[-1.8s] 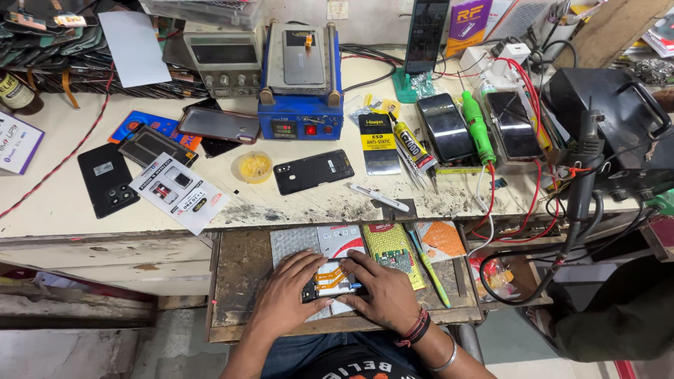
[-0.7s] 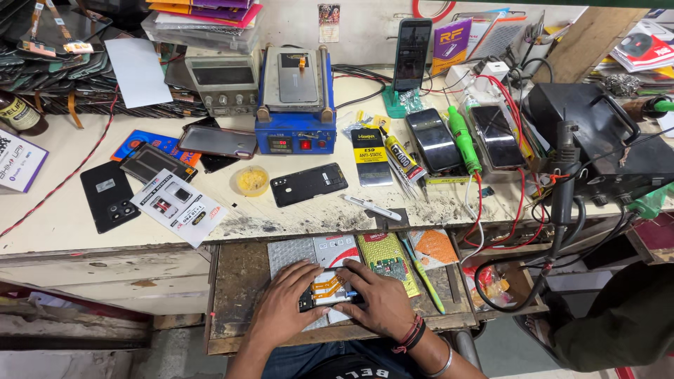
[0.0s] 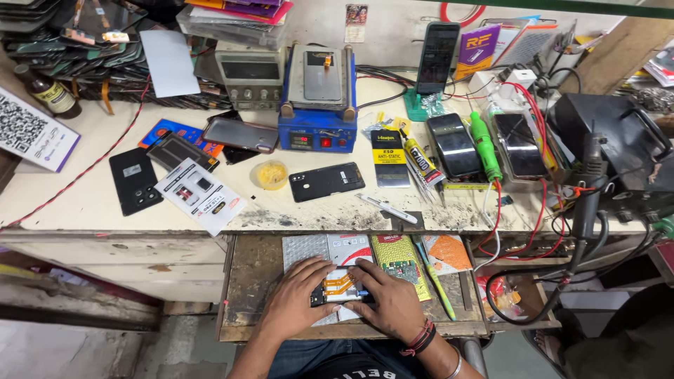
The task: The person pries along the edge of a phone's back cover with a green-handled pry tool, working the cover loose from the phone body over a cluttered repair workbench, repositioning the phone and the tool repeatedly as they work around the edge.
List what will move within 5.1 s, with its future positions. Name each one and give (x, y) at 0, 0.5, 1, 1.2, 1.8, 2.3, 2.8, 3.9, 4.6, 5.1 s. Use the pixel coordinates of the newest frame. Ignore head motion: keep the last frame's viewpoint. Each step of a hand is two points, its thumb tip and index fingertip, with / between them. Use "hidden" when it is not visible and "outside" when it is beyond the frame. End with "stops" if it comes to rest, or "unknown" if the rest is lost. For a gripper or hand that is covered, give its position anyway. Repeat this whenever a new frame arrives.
small blue screwdriver: (361, 294) (361, 294) (366, 293) (365, 293) (388, 286) (387, 284) (380, 284) (388, 279) (387, 267) (389, 265)
right hand: (347, 307)/(353, 269) (348, 310)/(351, 270) (351, 313)/(354, 273) (351, 313)/(354, 273) (378, 283)/(378, 279) (398, 297)/(394, 295) (393, 292)/(384, 279) (399, 291)/(391, 276) (394, 272)/(392, 262) (397, 267)/(399, 261)

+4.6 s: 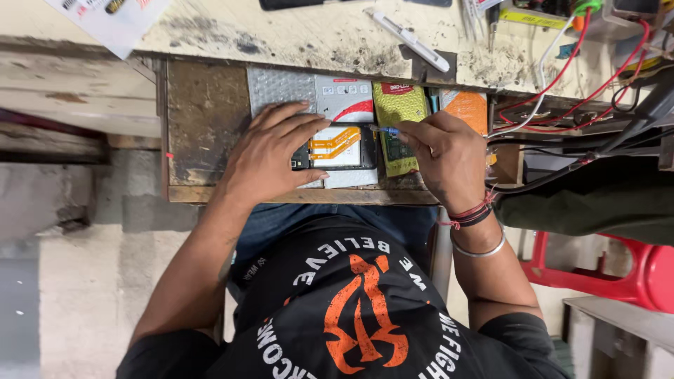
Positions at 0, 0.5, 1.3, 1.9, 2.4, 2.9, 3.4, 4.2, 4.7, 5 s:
small blue screwdriver: (391, 131) (385, 126) (369, 124) (373, 128) hidden hidden hidden (424, 5) (434, 13) (442, 19)
right hand: (399, 137)/(399, 124) (403, 131)/(407, 123) (402, 140)/(390, 132) (400, 136)/(393, 131) (404, 133)/(396, 128) (404, 129)/(398, 123) (401, 128)/(395, 122) (438, 16)/(441, 2) outside (377, 24)/(395, 17)

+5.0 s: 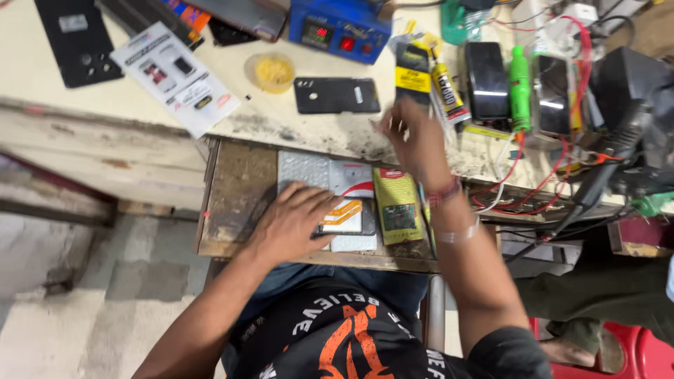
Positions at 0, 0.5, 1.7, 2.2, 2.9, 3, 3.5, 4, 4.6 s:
opened phone with orange flex cables: (340, 217) (345, 208) (300, 198) (301, 201) (283, 194) (283, 194) (307, 203) (326, 206) (325, 206)
left hand: (331, 239)/(337, 196) (322, 212)/(352, 192) (313, 220)/(321, 211) (315, 224)/(323, 213) (301, 210)/(299, 194) (301, 210)/(297, 194) (315, 219)/(312, 205) (326, 227)/(327, 191) (320, 122)/(324, 101)
right hand: (377, 129)/(390, 125) (417, 228)/(421, 223) (378, 248)/(380, 242) (376, 251)/(379, 244) (357, 265)/(406, 208) (338, 277)/(381, 212) (370, 253)/(395, 206) (432, 231)/(438, 215) (514, 138)/(517, 136)

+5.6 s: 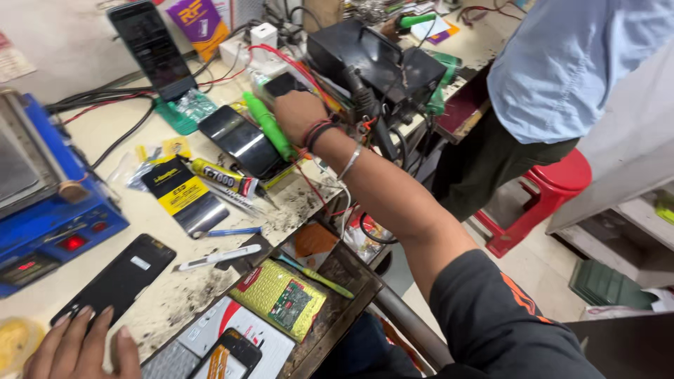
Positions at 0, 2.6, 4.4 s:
white charging cable: (345, 195) (325, 97) (313, 29)
right hand: (283, 114)/(287, 116) (281, 15)/(279, 14) (442, 13)/(442, 9)

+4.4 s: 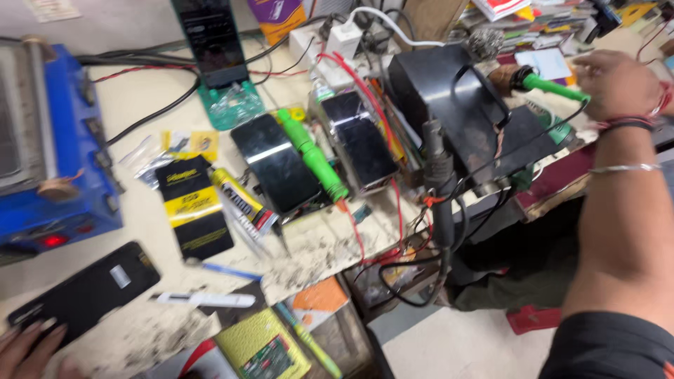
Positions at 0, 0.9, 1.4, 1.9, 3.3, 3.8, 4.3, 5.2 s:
black phone back cover: (84, 295) (84, 295) (84, 295) (84, 295) (84, 295) (84, 295) (84, 295) (86, 337)
green-handled corded pry tool: (313, 155) (313, 155) (313, 155) (313, 155) (313, 155) (302, 135) (342, 194) (292, 364)
right hand: (576, 65)/(577, 59) (334, 75)/(336, 60) (324, 32)/(322, 30) unknown

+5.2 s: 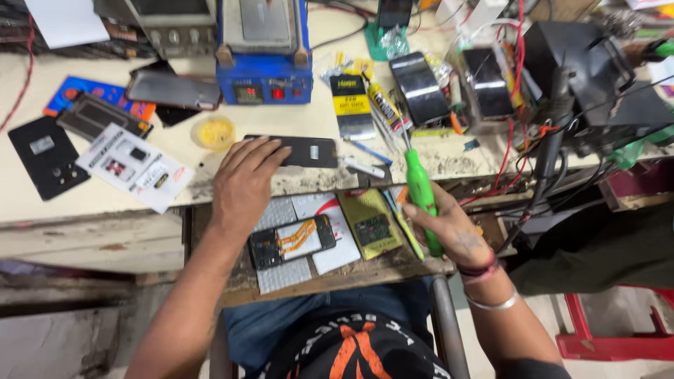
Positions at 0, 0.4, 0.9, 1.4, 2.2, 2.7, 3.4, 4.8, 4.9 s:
black phone back cover: (293, 152) (334, 200) (313, 221) (304, 232) (308, 237) (310, 242) (312, 249) (319, 262) (319, 261)
green-handled corded pry tool: (422, 200) (391, 190) (386, 218) (383, 246) (374, 248) (376, 250) (375, 254) (381, 263) (380, 262)
left hand: (268, 167)/(285, 150) (301, 205)/(315, 185) (320, 215)/(324, 184) (323, 232)/(315, 191) (326, 239)/(316, 207) (326, 242)/(318, 208) (328, 247)/(317, 215) (315, 251)/(326, 224) (316, 250)/(327, 223)
right hand: (405, 210)/(404, 198) (367, 205)/(377, 193) (368, 232)/(372, 216) (372, 256)/(364, 225) (368, 259)/(359, 230) (369, 263)/(359, 233) (369, 265)/(359, 237) (374, 275)/(364, 249) (374, 274)/(364, 247)

